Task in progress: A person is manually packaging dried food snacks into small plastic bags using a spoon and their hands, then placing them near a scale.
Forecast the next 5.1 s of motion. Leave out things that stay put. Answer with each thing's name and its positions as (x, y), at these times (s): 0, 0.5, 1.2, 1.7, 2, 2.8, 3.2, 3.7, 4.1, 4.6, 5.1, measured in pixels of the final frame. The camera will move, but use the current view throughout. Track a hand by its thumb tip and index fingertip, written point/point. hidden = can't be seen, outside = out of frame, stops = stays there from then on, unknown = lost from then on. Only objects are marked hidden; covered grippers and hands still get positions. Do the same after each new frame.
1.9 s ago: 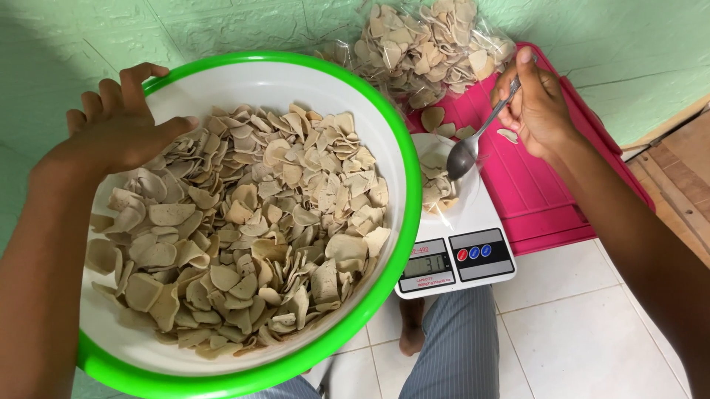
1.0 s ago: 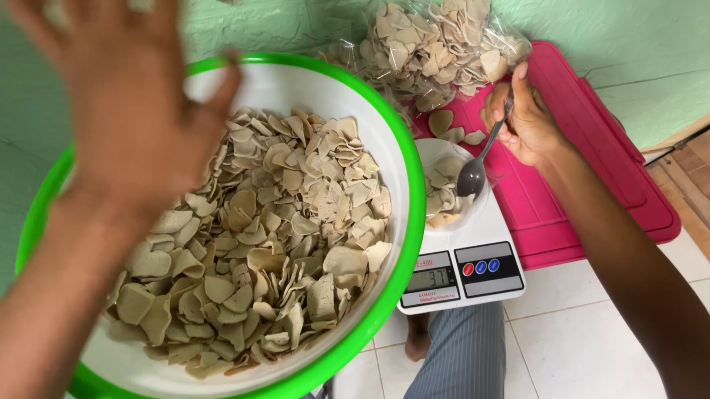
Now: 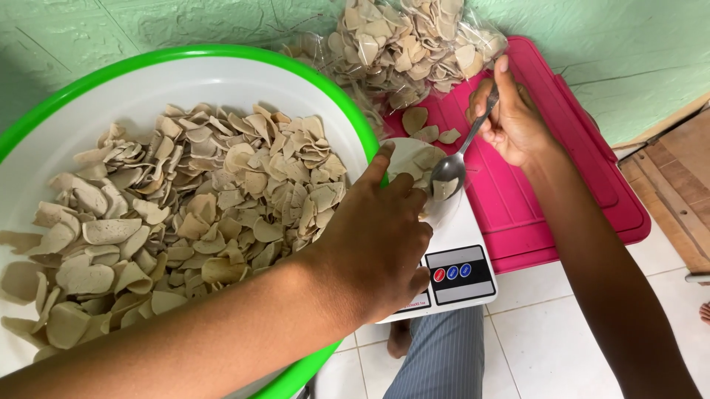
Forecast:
white basin with green rim: (177, 227) (177, 227) (177, 227) (177, 227) (177, 227) (177, 227) (177, 227) (177, 227) (190, 236) (160, 245) (156, 248)
metal spoon: (467, 144) (492, 110) (463, 10) (594, 109) (510, 127) (553, 130) (672, 186) (703, 173) (605, 68) (543, 116) (500, 103)
small clear plastic snack bag: (427, 177) (420, 160) (431, 167) (445, 176) (456, 182) (484, 164) (509, 147) (512, 154) (501, 96) (439, 83) (431, 99)
left hand: (425, 273)/(401, 234) (428, 257)/(422, 228) (464, 224)/(478, 182) (468, 254)/(458, 203) (463, 257)/(476, 191) (456, 248)/(455, 177) (495, 278)/(469, 142) (432, 211)/(474, 142) (428, 233)/(410, 187) (394, 201)/(382, 185) (351, 185)/(399, 172)
right hand: (508, 62)/(484, 111) (567, 36)/(530, 83) outside outside/(592, 41) (499, 150)/(493, 165) (517, 167)/(509, 147) (586, 139)/(590, 134) (570, 193)/(577, 171) (573, 62)/(564, 39) (498, 72)/(482, 74) (470, 89)/(455, 92)

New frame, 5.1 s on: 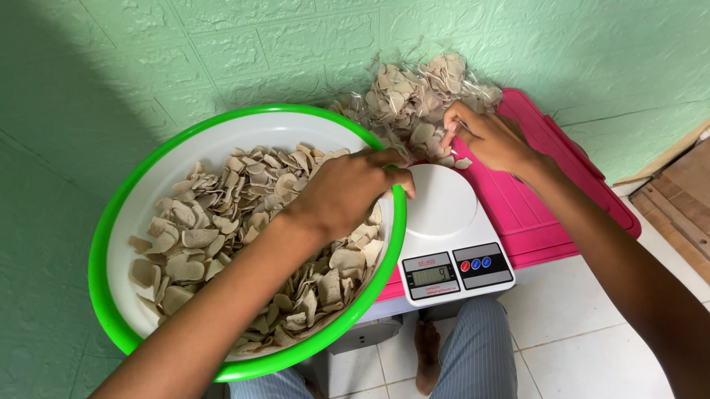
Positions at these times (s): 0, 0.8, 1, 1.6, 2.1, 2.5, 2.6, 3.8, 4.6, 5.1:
white basin with green rim: (247, 242) (262, 232) (262, 232) (290, 217) (296, 222) (290, 226) (290, 226) (219, 249) stops
metal spoon: (477, 136) (478, 150) (447, 89) (304, 102) (305, 113) (303, 114) (303, 113) (289, 158) (304, 150) (285, 152)
small clear plastic snack bag: hidden hidden hidden hidden hidden (166, 315) (158, 314) (218, 87) (231, 93) (186, 92)
left hand: (379, 189)/(410, 180) (399, 164)/(402, 159) (374, 181)/(406, 151) (29, 264)/(55, 250) (197, 308)/(169, 302) (172, 316)/(164, 312) (161, 313)/(154, 310) (188, 65)/(199, 53) (209, 72)/(237, 77) (213, 93)/(232, 103)
right hand: (456, 129)/(446, 131) (450, 98)/(430, 94) (417, 74)/(403, 76) (244, 127)/(235, 107) (250, 132)/(240, 105) (249, 135)/(237, 106) (249, 134)/(238, 106) (222, 99)/(208, 59) (255, 107)/(243, 84) (222, 123)/(189, 82)

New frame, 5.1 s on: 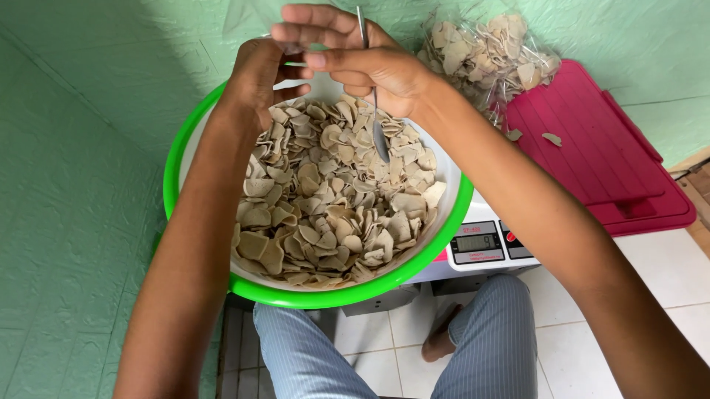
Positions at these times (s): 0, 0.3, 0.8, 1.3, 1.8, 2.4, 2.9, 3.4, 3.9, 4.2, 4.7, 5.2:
metal spoon: (374, 102) (367, 104) (378, 113) (391, 116) (390, 117) (345, 119) (385, 127) (384, 151) (370, 184) (356, 187) (389, 47) outside
small clear plastic snack bag: (272, 31) (284, 41) (296, 42) (315, 37) (271, 27) (233, 20) (242, 29) (269, 48) (280, 52) (280, 53) (277, 51) (294, 42)
left hand: (290, 37)/(306, 50) (304, 42)/(319, 51) outside/(345, 14) (295, 3)/outside outside outside outside (193, 11)/(230, 10) (207, 14)/(243, 14) (209, 18)/(243, 17) (215, 27)/(249, 16) (236, 47)/(279, 41)
right hand: (315, 65)/(287, 17) (315, 52)/outside (328, 74)/(295, 18) (353, 72)/(329, 3) (373, 67)/(362, 50) (333, 100)/(350, 117) (363, 106)/(379, 140) (395, 153)/(384, 153) (376, 191)/(367, 193) (371, 188)/(357, 189) (426, 44)/(404, 38) outside

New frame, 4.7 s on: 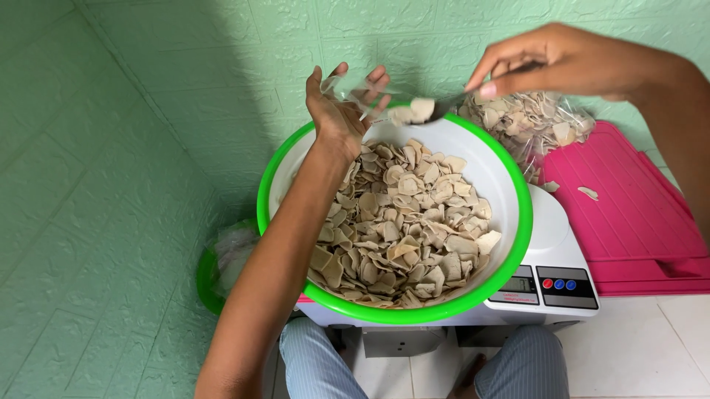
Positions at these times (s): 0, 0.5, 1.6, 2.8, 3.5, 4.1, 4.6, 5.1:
metal spoon: (460, 98) (443, 51) (472, 220) (447, 225) (469, 128) (467, 97) (432, 89) (465, 186)
small clear plastic snack bag: (357, 93) (370, 88) (370, 90) (372, 97) (373, 100) (373, 93) (378, 96) (360, 87)
left hand: (314, 72)/(340, 66) (325, 87)/(356, 86) (321, 73)/(354, 78) (323, 80)/(352, 66) (326, 87)/(356, 68) (324, 89)/(351, 68) (339, 88)/(368, 71) (316, 88)/(350, 66)
right hand: (493, 98)/(473, 91) (482, 49)/(461, 39) (482, 222)/(489, 216) (443, 240)/(441, 241) (507, 123)/(487, 119) (501, 100)/(477, 95) (469, 85)/(448, 84) (487, 180)/(470, 182)

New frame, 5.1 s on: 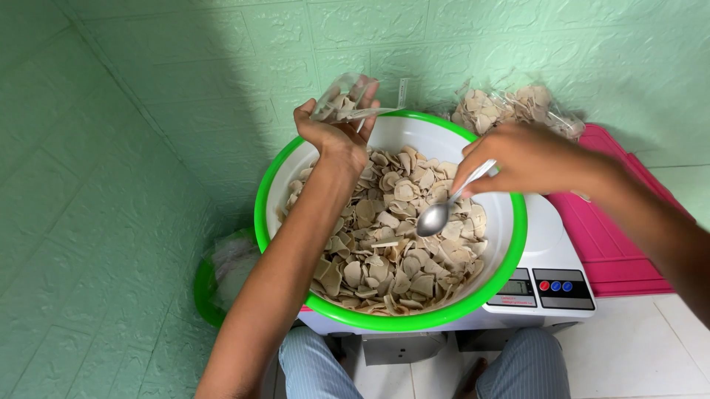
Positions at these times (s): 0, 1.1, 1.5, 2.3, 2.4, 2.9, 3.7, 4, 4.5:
metal spoon: (455, 196) (430, 238) (431, 255) (417, 250) (418, 240) (440, 111) (429, 126) (452, 174) (390, 94)
small clear plastic snack bag: (349, 101) (355, 105) (354, 104) (359, 107) (361, 109) (364, 108) (368, 119) (331, 107) (339, 112)
left hand: (306, 103)/(340, 81) (315, 97)/(343, 81) (312, 99)/(343, 79) (321, 99)/(352, 83) (324, 99)/(352, 87) (331, 98)/(368, 89) (341, 102)/(385, 99) (290, 108)/(320, 84) (301, 108)/(323, 98)
right hand: (475, 191)/(459, 192) (443, 237)/(436, 238) (446, 250)/(433, 254) (429, 250)/(424, 265) (435, 240)/(424, 248) (470, 105)/(454, 121) (450, 119)/(482, 141) (478, 158)/(483, 181) (385, 134)/(422, 110)

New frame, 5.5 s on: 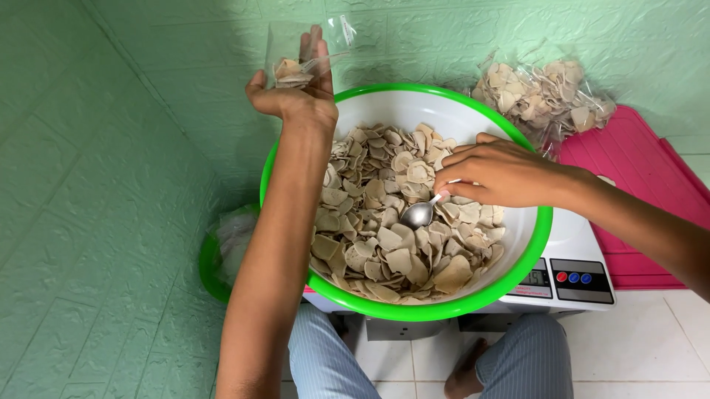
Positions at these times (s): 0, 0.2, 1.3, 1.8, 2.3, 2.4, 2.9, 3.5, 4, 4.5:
metal spoon: (437, 197) (426, 214) (448, 235) (444, 229) (454, 105) (438, 85) (406, 81) (406, 40) (492, 14) (488, 19)
small clear plastic snack bag: (302, 61) (307, 63) (330, 64) (347, 68) (361, 75) (360, 76) (374, 81) (370, 85) (406, 69) (424, 87)
left hand: (259, 75)/(293, 40) (266, 72)/(291, 44) (287, 65)/(316, 49) (304, 58)/(334, 52) (325, 60)/(360, 54) (328, 59)/(364, 53) (332, 64)/(376, 66) (330, 72)/(360, 70) (382, 67)/(387, 68) (425, 128)/(410, 104)
right hand: (450, 192)/(446, 195) (436, 208)/(430, 214) (455, 235)/(438, 242) (451, 231)/(435, 238) (484, 103)/(457, 104) (468, 79)/(443, 80) (433, 76)/(433, 103) (400, 92)/(418, 74) (443, 48)/(468, 50) (464, 37)/(451, 35)

